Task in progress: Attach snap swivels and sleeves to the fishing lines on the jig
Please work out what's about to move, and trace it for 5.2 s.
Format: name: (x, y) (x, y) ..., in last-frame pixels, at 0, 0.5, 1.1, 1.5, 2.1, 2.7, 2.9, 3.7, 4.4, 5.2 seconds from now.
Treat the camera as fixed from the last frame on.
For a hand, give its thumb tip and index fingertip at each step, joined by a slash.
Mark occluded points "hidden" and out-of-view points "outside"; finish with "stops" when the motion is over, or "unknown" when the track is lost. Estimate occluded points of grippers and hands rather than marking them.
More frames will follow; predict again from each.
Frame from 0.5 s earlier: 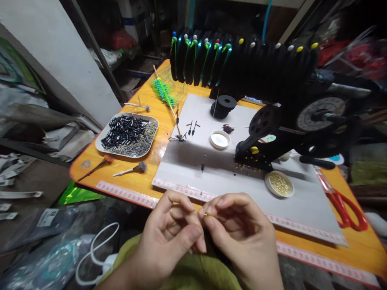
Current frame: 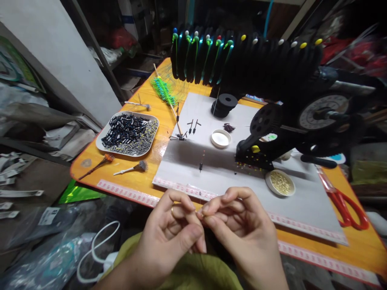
small brass swivel: (203, 215) (200, 226) hidden hidden hidden hidden hidden hidden hidden hidden
fishing line with black sleeve and beads: (201, 167) (194, 164) (195, 169) (193, 173) (201, 178) (195, 184) (199, 187) (210, 187) hidden hidden
left hand: (200, 224)/(192, 215) (192, 231)/(185, 221) (198, 234)/(207, 233) (200, 221)/(208, 225) (192, 213)/(182, 187) (199, 232)/(180, 198) (190, 251)/(204, 245) (185, 208)/(181, 221) (220, 202)/(243, 202) (199, 195)/(203, 203)
right hand: (206, 213)/(224, 204) (215, 238)/(235, 235) (208, 242)/(202, 253) (236, 238)/(233, 251) (207, 215)/(219, 221) (206, 213)/(224, 220) (203, 214)/(219, 217) (221, 226)/(216, 234) (238, 218)/(247, 221) (235, 219)/(218, 213)

